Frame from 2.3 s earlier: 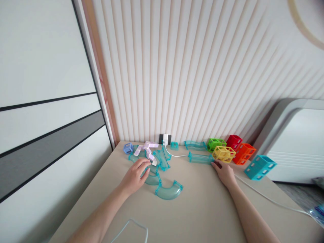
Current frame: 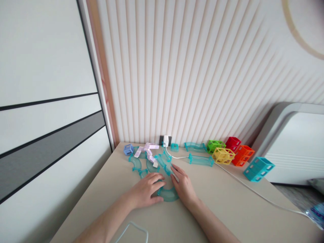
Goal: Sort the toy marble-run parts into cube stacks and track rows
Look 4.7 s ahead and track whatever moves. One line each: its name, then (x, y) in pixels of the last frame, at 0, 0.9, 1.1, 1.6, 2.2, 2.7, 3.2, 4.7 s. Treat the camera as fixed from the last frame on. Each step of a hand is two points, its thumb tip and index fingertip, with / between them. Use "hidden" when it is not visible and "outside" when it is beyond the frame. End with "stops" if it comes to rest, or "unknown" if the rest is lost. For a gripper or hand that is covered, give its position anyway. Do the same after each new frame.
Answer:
straight translucent teal track: (164, 164) (164, 166) (164, 166) (164, 166) (168, 163) (169, 165) stops
left hand: (163, 200)/(168, 184) (161, 186)/(167, 173) (161, 186)/(166, 174) (156, 176)/(160, 165) (153, 170)/(153, 160) (152, 171)/(153, 159) (156, 175)/(156, 166) (156, 173)/(153, 162)
right hand: (172, 175)/(168, 167) (171, 176)/(168, 167) (171, 177)/(168, 166) (173, 177)/(170, 170) (184, 168)/(180, 172) (185, 166)/(181, 172) (187, 164)/(181, 170) (182, 171)/(183, 157)

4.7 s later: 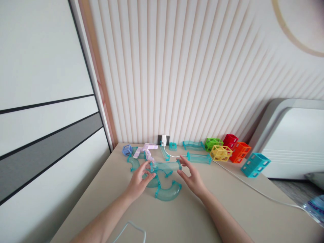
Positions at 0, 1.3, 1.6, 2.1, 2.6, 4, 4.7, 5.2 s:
straight translucent teal track: (166, 166) (199, 154) (199, 156) stops
left hand: (153, 172)/(151, 161) (157, 179)/(160, 180) (157, 179)/(160, 181) (158, 180)/(161, 182) (158, 182)/(161, 183) stops
right hand: (179, 170)/(180, 155) (208, 156)/(205, 149) (207, 157)/(204, 151) (207, 158)/(203, 151) (207, 158)/(203, 151) (206, 158)/(203, 150) (210, 159)/(211, 152) (212, 159)/(211, 153)

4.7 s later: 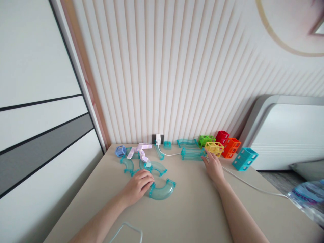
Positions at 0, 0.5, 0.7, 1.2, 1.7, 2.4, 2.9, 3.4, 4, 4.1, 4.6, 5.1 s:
left hand: (152, 182)/(155, 183) (152, 182)/(154, 185) (152, 182)/(155, 184) (155, 175)/(160, 171) (185, 161)/(186, 149) (185, 158)/(185, 149) (185, 158)/(184, 151) stops

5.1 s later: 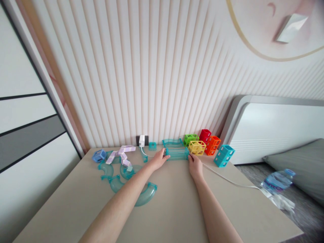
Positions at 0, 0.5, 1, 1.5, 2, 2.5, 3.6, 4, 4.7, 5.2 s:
left hand: (170, 156)/(168, 151) (169, 159)/(168, 151) (169, 159)/(168, 153) (169, 159)/(168, 153) (168, 159)/(169, 151) (141, 158)/(143, 156) (144, 160)/(146, 154) (142, 159)/(145, 157) (139, 159)/(141, 157) (139, 161)/(140, 159)

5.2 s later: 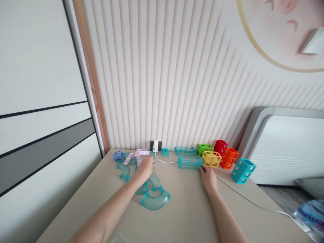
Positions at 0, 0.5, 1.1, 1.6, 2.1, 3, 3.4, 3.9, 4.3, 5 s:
straight translucent teal track: (154, 158) (154, 158) (153, 158) (153, 158) (153, 158) (152, 156) (150, 155) (149, 155) (146, 156) (145, 148)
left hand: (152, 165)/(153, 163) (153, 165)/(154, 164) (153, 166)/(153, 164) (153, 166)/(153, 165) (151, 166)/(153, 165) (148, 164)/(150, 166) (147, 163)/(150, 166) (148, 161)/(150, 161) (146, 157)/(148, 159) (136, 147)/(140, 148)
right hand: (200, 167)/(199, 168) (200, 167)/(199, 168) (200, 167)/(199, 169) (200, 167)/(199, 169) (200, 167)/(199, 169) (156, 150)/(154, 144) (156, 148)/(154, 146) (157, 148)/(155, 148) (157, 147)/(155, 147) (159, 147)/(158, 143)

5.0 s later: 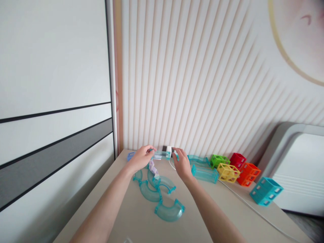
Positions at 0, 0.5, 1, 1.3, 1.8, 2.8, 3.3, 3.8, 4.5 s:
straight translucent teal track: (161, 153) (184, 169) (190, 174) (197, 170) (207, 168) stops
left hand: (154, 151)/(156, 152) (178, 169)/(176, 159) (180, 180)/(182, 167) (186, 174)/(186, 163) (199, 169)/(197, 160) (195, 171)/(194, 161) (195, 171)/(194, 160) (161, 167)/(166, 164) (156, 184)/(160, 182)
right hand: (174, 154)/(172, 149) (198, 176)/(198, 166) (204, 179)/(203, 168) (211, 175)/(209, 168) (222, 173)/(221, 167) (220, 175)/(216, 174) (220, 175)/(221, 171) (221, 176)/(219, 169) (177, 178)/(174, 177)

